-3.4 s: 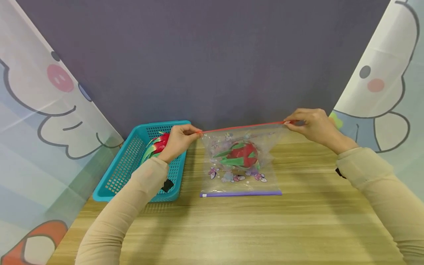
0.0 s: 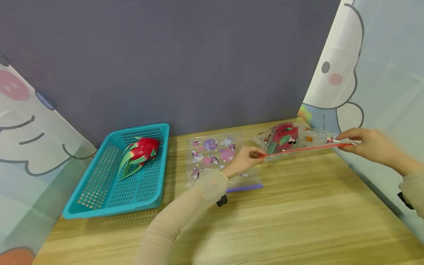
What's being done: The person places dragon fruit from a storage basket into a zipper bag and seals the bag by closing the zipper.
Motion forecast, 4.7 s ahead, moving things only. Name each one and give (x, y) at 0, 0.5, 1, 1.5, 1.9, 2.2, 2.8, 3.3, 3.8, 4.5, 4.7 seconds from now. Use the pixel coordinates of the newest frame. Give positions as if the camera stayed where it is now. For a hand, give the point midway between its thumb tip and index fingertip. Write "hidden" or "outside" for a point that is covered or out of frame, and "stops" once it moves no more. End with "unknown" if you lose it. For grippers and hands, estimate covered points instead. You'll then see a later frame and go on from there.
red-zipper bag with dragon fruit: (295, 141) (293, 148) (289, 149) stops
purple-zipper clear bag: (217, 160) (217, 160) (217, 160) (217, 160) (217, 160) (217, 160) (217, 160) (217, 161) (215, 160) (211, 154) (212, 156)
left hand: (269, 160) (274, 175) (267, 176) (223, 185) (193, 193) (185, 200) (187, 206) (190, 207) (192, 207) (193, 175) (194, 160)
right hand: (344, 144) (338, 166) (330, 165) (299, 167) (248, 166) (224, 182) (229, 193) (229, 191) (228, 185) (226, 171) (224, 169)

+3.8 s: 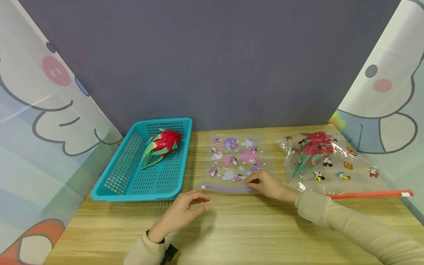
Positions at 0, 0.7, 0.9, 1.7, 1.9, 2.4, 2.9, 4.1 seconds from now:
purple-zipper clear bag: (237, 162) (233, 156) (234, 158) (236, 160) (236, 160) (245, 144) (247, 144) (248, 149)
left hand: (209, 207) (213, 174) (214, 159) (221, 144) (219, 142) (216, 144) (213, 151) (223, 168)
right hand: (247, 188) (247, 174) (245, 171) (234, 162) (234, 161) (256, 128) (271, 118) (262, 125)

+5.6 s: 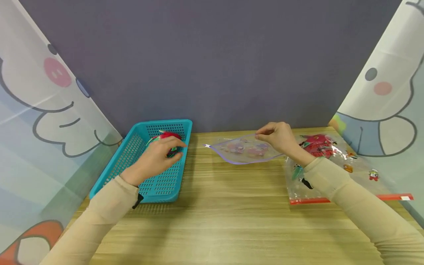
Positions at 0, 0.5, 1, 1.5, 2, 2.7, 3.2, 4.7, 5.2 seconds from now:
left hand: (182, 153) (162, 137) (157, 145) (160, 146) (161, 145) (160, 146) (159, 143) (157, 137) (169, 144)
right hand: (257, 137) (257, 137) (254, 138) (253, 139) (251, 139) (251, 139) (251, 138) (251, 139) (246, 139)

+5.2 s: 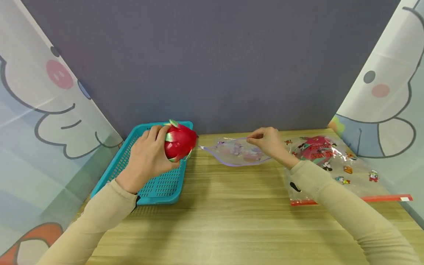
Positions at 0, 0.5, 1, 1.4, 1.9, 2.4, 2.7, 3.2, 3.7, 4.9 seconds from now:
purple-zipper clear bag: (239, 151) (238, 152) (246, 153) (247, 154) (229, 144) (231, 145) (229, 144) (247, 156) (248, 154) (237, 152)
red and green dragon fruit: (177, 142) (202, 149) (220, 152) (225, 156) (234, 165) (238, 171) (234, 165) (230, 156) (234, 158) (231, 151)
left hand: (171, 146) (198, 152) (217, 155) (222, 159) (232, 169) (236, 176) (233, 170) (228, 158) (234, 163) (229, 152)
right hand: (247, 140) (240, 142) (239, 140) (237, 137) (237, 136) (238, 135) (239, 136) (236, 138) (233, 134) (238, 132)

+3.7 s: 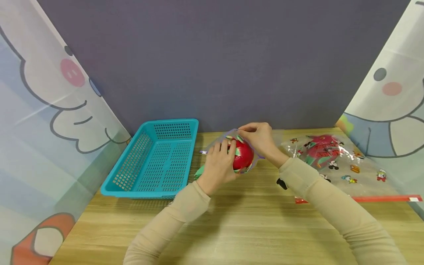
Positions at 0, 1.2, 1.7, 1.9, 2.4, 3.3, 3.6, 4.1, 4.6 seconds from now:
purple-zipper clear bag: (253, 152) (243, 149) (244, 149) (244, 148) (244, 148) (242, 152) (242, 153) (248, 151) (247, 152)
left hand: (239, 160) (235, 149) (234, 154) (236, 152) (243, 148) (218, 157) (221, 157) (218, 146) (217, 144)
right hand: (238, 132) (243, 129) (248, 128) (249, 128) (254, 126) (254, 127) (256, 128) (270, 140) (276, 159)

